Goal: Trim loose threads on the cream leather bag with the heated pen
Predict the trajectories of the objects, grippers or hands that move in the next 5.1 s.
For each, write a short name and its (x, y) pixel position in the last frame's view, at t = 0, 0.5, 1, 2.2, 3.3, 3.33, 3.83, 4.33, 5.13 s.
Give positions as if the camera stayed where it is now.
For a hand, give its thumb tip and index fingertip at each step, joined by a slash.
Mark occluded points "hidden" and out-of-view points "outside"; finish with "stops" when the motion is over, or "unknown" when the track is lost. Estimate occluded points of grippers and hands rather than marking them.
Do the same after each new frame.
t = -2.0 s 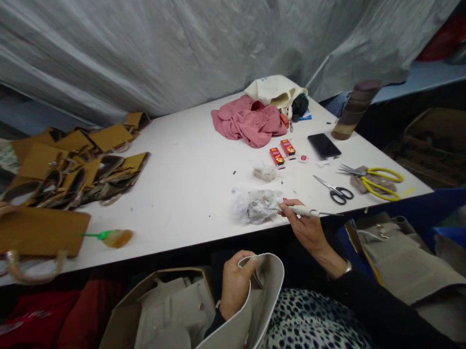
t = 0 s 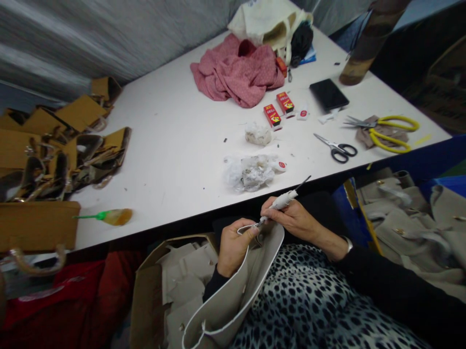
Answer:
white heated pen tool: (282, 201) (284, 199) (322, 214) (269, 235) (271, 253) (271, 252) (272, 242) (254, 253) (248, 230)
cream leather bag: (237, 289) (240, 292) (234, 287) (231, 264) (218, 266) (220, 265) (222, 266) (202, 318) (222, 302)
left hand: (260, 228)/(259, 229) (263, 229)/(262, 232) (245, 222)/(242, 224) (199, 286)/(197, 298) (176, 282)/(174, 293) (177, 282)/(175, 293) (181, 289)/(176, 313) outside/(143, 329) (233, 229)/(235, 221)
right hand: (262, 211)/(263, 217) (266, 209)/(265, 218) (295, 202)/(284, 199) (256, 240)/(263, 232) (252, 256)/(260, 248) (252, 255)/(260, 247) (249, 249)/(264, 235) (233, 261)/(244, 251) (227, 228)/(237, 225)

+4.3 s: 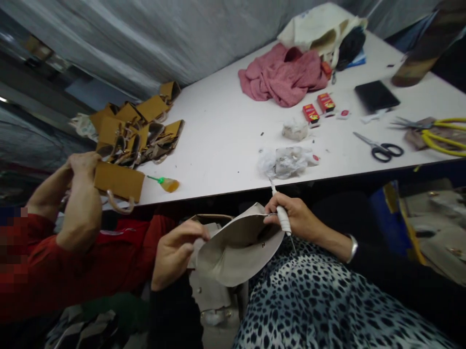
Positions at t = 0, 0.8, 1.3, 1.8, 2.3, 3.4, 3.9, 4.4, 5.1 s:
white heated pen tool: (282, 217) (280, 197) (333, 166) (317, 159) (300, 159) (331, 165) (335, 161) (315, 153) (322, 153)
cream leather bag: (239, 247) (252, 246) (243, 245) (280, 242) (278, 246) (293, 251) (292, 249) (280, 242) (279, 247)
left hand: (192, 248)/(202, 237) (265, 198)/(267, 193) (257, 189)/(250, 194) (289, 193)/(287, 197) (292, 195)/(291, 197) (306, 200)/(306, 204) (305, 201)/(301, 204) (285, 191)/(280, 193) (291, 193)/(286, 195)
right hand: (264, 220)/(274, 215) (263, 192)/(271, 192) (315, 155)/(307, 158) (298, 157)/(297, 159) (286, 159)/(290, 163) (313, 169)/(311, 186) (317, 161)/(311, 179) (298, 153)/(297, 157) (301, 155)/(298, 163)

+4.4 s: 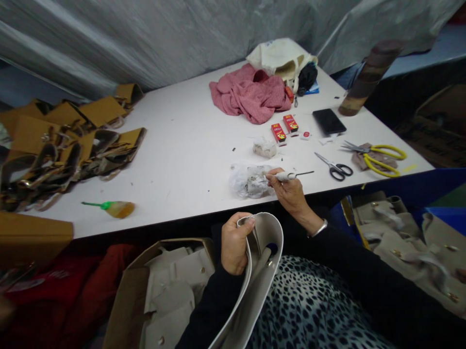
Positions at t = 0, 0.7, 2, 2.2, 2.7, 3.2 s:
white heated pen tool: (284, 176) (290, 180) (304, 223) (309, 245) (297, 233) (279, 238)
cream leather bag: (253, 283) (252, 291) (254, 293) (255, 296) (256, 300) (253, 306)
left hand: (257, 220)/(252, 220) (263, 222)/(258, 222) (267, 225)/(261, 223) (269, 226)/(263, 225) (269, 230)/(266, 230) (274, 234)/(269, 234)
right hand: (268, 177)/(267, 180) (271, 181)/(268, 188) (276, 228)/(276, 230) (277, 242)/(279, 240) (274, 226)/(270, 224) (260, 244)/(270, 231)

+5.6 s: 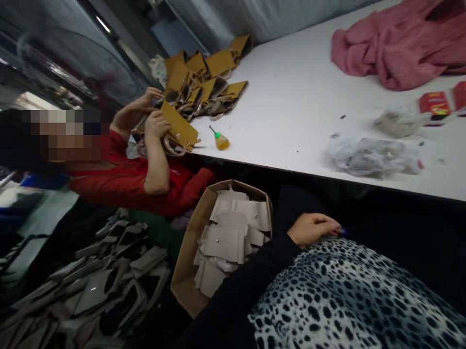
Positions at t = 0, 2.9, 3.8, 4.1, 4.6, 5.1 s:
white heated pen tool: hidden (318, 221) (350, 214) outside outside (454, 155)
cream leather bag: hidden (285, 252) (298, 247) (310, 242) (329, 233) (338, 221)
left hand: (344, 225)/(340, 228) (280, 191)/(280, 188) (322, 206)/(327, 199) unknown

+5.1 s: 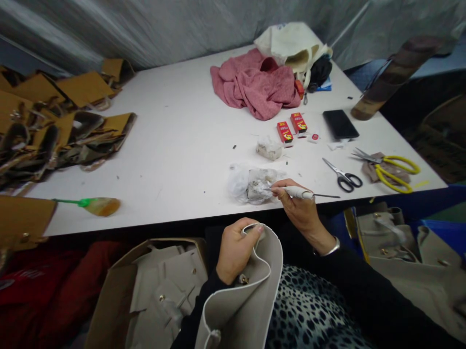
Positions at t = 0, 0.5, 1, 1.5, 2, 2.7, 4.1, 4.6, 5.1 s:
white heated pen tool: (297, 192) (271, 190) (314, 204) (317, 214) (323, 205) (272, 184) (305, 224) (338, 242) (342, 252)
cream leather bag: (244, 296) (244, 306) (249, 308) (254, 315) (248, 302) (230, 296) (234, 308) (239, 316) (230, 343)
left hand: (262, 227)/(264, 230) (264, 232)/(264, 231) (272, 233)/(271, 232) (277, 238)/(276, 239) (269, 233)/(267, 235) (253, 227)/(249, 227) (264, 235)/(257, 232) (267, 238)/(260, 235) (250, 243)/(240, 239)
right hand: (274, 188)/(273, 191) (256, 190)/(264, 191) (294, 201)/(286, 213) (292, 214)/(287, 225) (297, 199)/(289, 207) (258, 185)/(264, 188) (276, 227)/(273, 233) (302, 233)/(290, 224) (310, 231)/(294, 221)

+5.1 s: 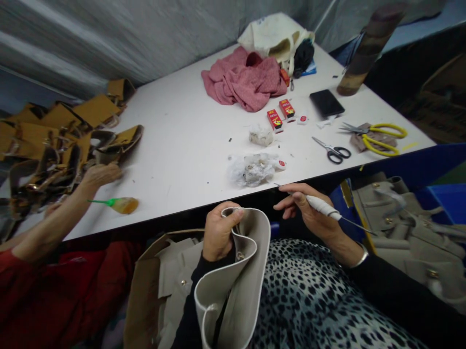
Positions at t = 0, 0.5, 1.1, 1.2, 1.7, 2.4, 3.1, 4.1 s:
white heated pen tool: (320, 206) (311, 210) (264, 225) (259, 229) (258, 220) (271, 222) (261, 215) (293, 169)
cream leather bag: (233, 281) (213, 240) (224, 249) (221, 249) (224, 241) (212, 274) (223, 270) (229, 265)
left hand: (243, 209)/(237, 210) (167, 245)/(163, 248) (196, 271)/(193, 281) (197, 269)/(193, 279) (196, 263)/(191, 275) (164, 305)/(160, 323) (248, 221)/(256, 204) (261, 203)/(256, 206)
right hand: (292, 192)/(281, 189) (285, 198)/(277, 200) (250, 230)/(254, 218) (248, 233)/(253, 223) (251, 225)/(250, 217) (242, 229)/(255, 219) (244, 210)/(251, 212) (275, 164)/(274, 170)

